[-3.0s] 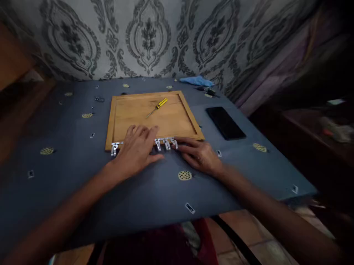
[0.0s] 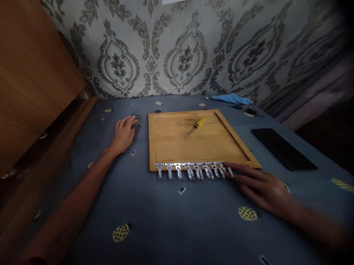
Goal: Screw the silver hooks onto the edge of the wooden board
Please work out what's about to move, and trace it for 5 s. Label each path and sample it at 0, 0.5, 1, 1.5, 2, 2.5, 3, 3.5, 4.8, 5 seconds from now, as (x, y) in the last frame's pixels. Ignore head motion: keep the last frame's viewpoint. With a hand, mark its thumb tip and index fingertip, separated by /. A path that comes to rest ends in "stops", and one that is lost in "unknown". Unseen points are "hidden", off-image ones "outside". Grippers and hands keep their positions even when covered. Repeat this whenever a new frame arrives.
small metal screw: hidden hidden hidden hidden hidden (132, 131) (144, 128) hidden hidden hidden
left hand: (134, 129)/(138, 117) (126, 122)/(130, 120) (131, 129)/(135, 119) (130, 131)/(132, 125) (132, 135)/(132, 128) (134, 134)/(130, 129) (146, 132)/(142, 126) (212, 153)/(215, 153) (229, 178)/(233, 159) (230, 179)/(231, 158)

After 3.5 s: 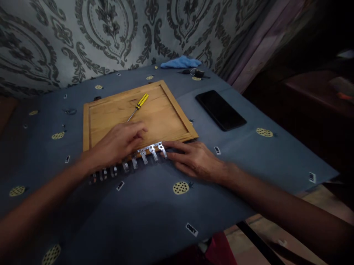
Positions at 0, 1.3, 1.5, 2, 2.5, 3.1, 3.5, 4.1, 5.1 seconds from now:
small metal screw: hidden hidden hidden hidden hidden hidden (155, 137) (160, 130) (159, 140)
left hand: (141, 136)/(146, 135) (164, 156)/(162, 136) (164, 156)/(160, 136) (162, 156)/(159, 135) (162, 157)/(158, 136) (163, 157)/(158, 135) (163, 158)/(157, 144) (162, 157)/(157, 142) (163, 157)/(156, 144)
right hand: (174, 158)/(163, 156) (174, 159)/(166, 158) (173, 159)/(165, 159) (174, 159)/(166, 159) (173, 158)/(166, 159) (175, 151)/(162, 149) (156, 138)/(157, 144) (165, 130)/(163, 133) (160, 147)/(160, 137)

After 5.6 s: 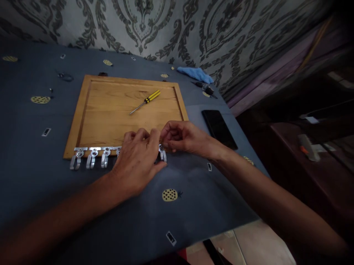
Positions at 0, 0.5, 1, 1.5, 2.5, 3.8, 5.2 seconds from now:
yellow and black screwdriver: (147, 101) (147, 101) (147, 101) (147, 101) (148, 99) (205, 127) (195, 131)
right hand: (163, 148)/(162, 137) (162, 147)/(160, 138) (163, 144)/(166, 137) (166, 150)/(163, 152) (159, 102)/(151, 96) (218, 117)/(212, 117) (201, 126)/(200, 126)

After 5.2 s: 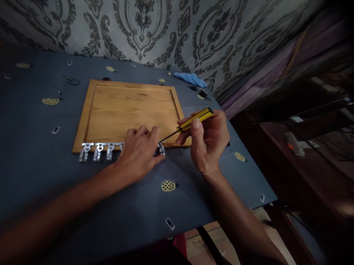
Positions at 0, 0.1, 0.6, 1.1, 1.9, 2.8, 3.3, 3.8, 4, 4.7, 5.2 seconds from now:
yellow and black screwdriver: (188, 124) (187, 124) (169, 116) (169, 113) (169, 114) (173, 116) (171, 116) (172, 117) stops
right hand: (192, 119)/(193, 120) (192, 120)/(192, 121) (162, 115)/(168, 117) (166, 106)/(166, 106) (165, 112)/(164, 111) (166, 114)/(178, 115) (168, 113)/(167, 114) (166, 116)/(166, 115) (164, 117)/(173, 119) (165, 115)/(176, 117) (163, 119)/(176, 117)

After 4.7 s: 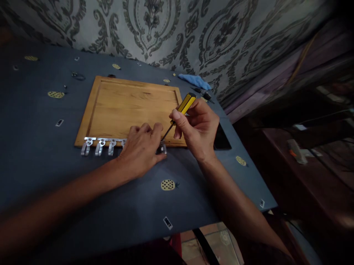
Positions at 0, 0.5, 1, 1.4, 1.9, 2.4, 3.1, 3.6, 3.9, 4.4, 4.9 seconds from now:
right hand: (170, 112)/(181, 115) (167, 116)/(180, 116) (169, 114)/(171, 113) (177, 108)/(179, 109) (168, 119)/(178, 113) (171, 113)/(177, 118) (166, 116)/(177, 122) stops

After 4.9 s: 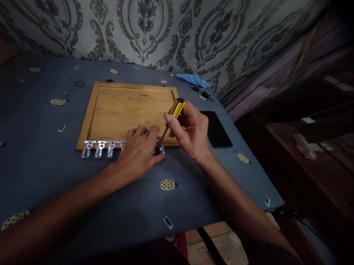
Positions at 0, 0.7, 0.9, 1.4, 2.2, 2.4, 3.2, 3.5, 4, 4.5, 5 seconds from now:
yellow and black screwdriver: (173, 117) (177, 115) (176, 117) (170, 116) (174, 118) (182, 114) (176, 118) (176, 120) (176, 121) (176, 122) (179, 122)
right hand: (159, 116)/(173, 122) (167, 110)/(177, 120) (165, 113)/(175, 120) (166, 113)/(164, 111) (167, 116)/(173, 116) (180, 110)/(178, 108) (173, 115)/(171, 109) (170, 120)/(180, 121) (167, 123)/(178, 122) (166, 122)/(185, 123) (170, 119)/(193, 123)

